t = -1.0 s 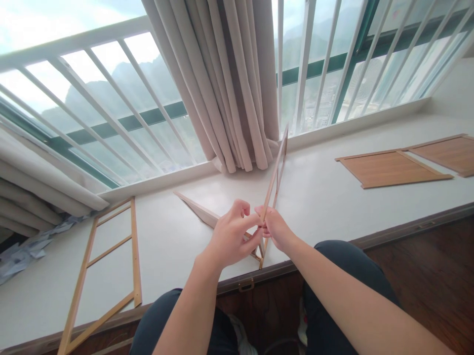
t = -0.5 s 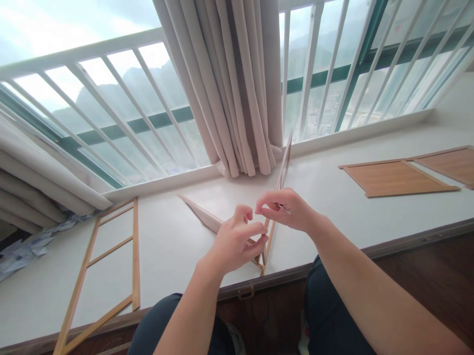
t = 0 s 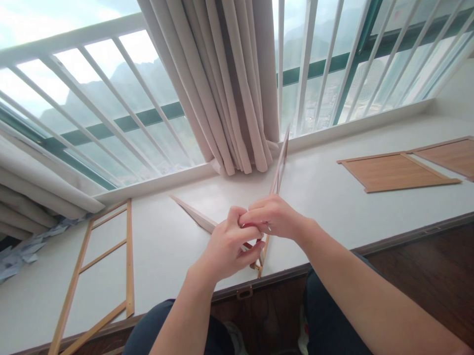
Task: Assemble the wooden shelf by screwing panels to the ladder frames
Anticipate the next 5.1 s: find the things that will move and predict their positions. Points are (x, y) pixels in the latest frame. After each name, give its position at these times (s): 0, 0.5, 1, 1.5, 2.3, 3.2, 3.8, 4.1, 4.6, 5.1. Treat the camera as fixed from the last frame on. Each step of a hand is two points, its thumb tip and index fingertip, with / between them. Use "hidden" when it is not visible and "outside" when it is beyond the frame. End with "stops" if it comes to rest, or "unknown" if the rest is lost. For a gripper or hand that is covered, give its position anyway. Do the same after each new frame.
wooden shelf panel: (207, 224) (205, 225) (202, 227) (201, 227) (200, 224) (197, 228) (190, 230) (190, 230) (191, 233) (195, 231)
wooden ladder frame: (276, 187) (274, 186) (271, 187) (274, 182) (274, 183) (271, 184) (262, 185) (262, 185) (265, 187) (265, 187)
metal hex key: (269, 228) (265, 227) (270, 223) (270, 213) (272, 215) (273, 210) (266, 208) (266, 208) (271, 207) (272, 207)
left hand: (257, 242)/(258, 245) (257, 245)/(259, 244) (258, 245)/(258, 243) (255, 240)/(257, 242) (244, 246)/(252, 238) (242, 241)/(250, 235) (233, 239)/(243, 232) (233, 240)/(242, 232) (236, 240)/(244, 236) (238, 238)/(247, 231)
right hand: (252, 222)/(248, 232) (251, 222)/(250, 232) (245, 220)/(248, 220) (257, 199)/(259, 199) (258, 201)/(260, 200) (263, 193)/(265, 192) (258, 191)/(258, 191) (258, 191)/(259, 190) (264, 190)/(265, 190) (265, 189)/(266, 190)

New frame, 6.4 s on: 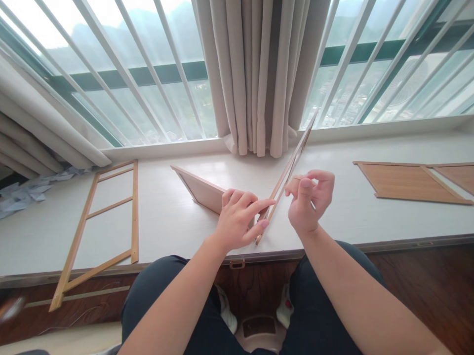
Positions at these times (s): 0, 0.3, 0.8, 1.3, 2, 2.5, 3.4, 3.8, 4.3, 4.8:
metal hex key: (312, 205) (303, 239) (294, 234) (291, 233) stops
small metal screw: (295, 177) (277, 214) (269, 215) (268, 214) (268, 212) (269, 211) stops
left hand: (267, 220)/(273, 204) (268, 220)/(273, 203) (268, 220)/(273, 203) (268, 220)/(273, 204) (254, 209)/(262, 206) (256, 208)/(264, 208) (269, 221)/(274, 202) (270, 222)/(274, 202) (269, 221)/(269, 206) (269, 225)/(271, 208)
right hand: (304, 182)/(304, 182) (282, 220)/(286, 218) (275, 218)/(277, 220) (272, 217)/(274, 218) (269, 216)/(271, 216) (271, 215)/(274, 216) (272, 218)/(275, 216) (275, 219)/(275, 216) (272, 218)/(274, 219) (272, 218)/(273, 221)

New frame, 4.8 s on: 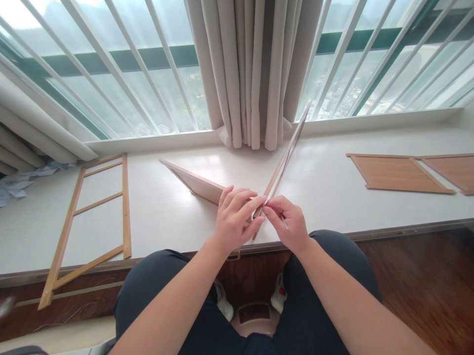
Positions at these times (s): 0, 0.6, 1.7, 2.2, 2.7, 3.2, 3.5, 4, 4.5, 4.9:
metal hex key: (284, 221) (285, 224) (284, 224) (282, 219) (285, 201) (274, 203) (278, 206) (281, 213) (276, 213) (276, 213)
right hand: (265, 210)/(266, 213) (264, 213)/(268, 210) (265, 212)/(265, 212) (262, 214)/(266, 214) (282, 211)/(284, 195) (280, 205)/(279, 206) (285, 214)/(289, 209) (286, 216)/(294, 220) (283, 217)/(291, 222) (283, 217)/(291, 222)

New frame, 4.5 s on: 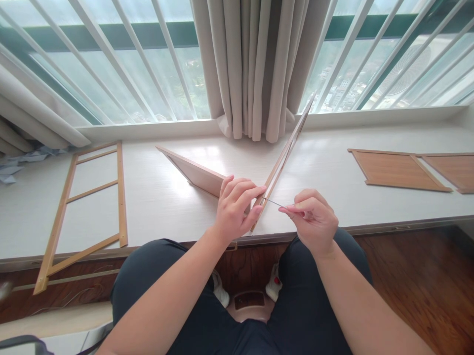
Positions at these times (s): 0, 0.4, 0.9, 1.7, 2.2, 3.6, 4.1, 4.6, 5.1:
right hand: (283, 208)/(291, 213) (283, 208)/(291, 213) (280, 207)/(290, 211) (281, 204)/(289, 209) (285, 205)/(287, 214) (282, 210)/(282, 211) (282, 207)/(281, 207) (283, 202)/(280, 222) (287, 204)/(282, 205)

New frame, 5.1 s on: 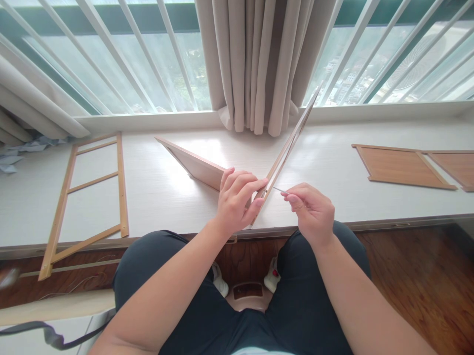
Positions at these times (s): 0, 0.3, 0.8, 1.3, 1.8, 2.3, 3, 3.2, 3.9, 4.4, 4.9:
right hand: (289, 197)/(283, 198) (284, 200)/(278, 196) (282, 202)/(275, 196) (283, 200)/(277, 196) (281, 199)/(275, 196) (282, 196)/(285, 218) (280, 198)/(281, 204) stops

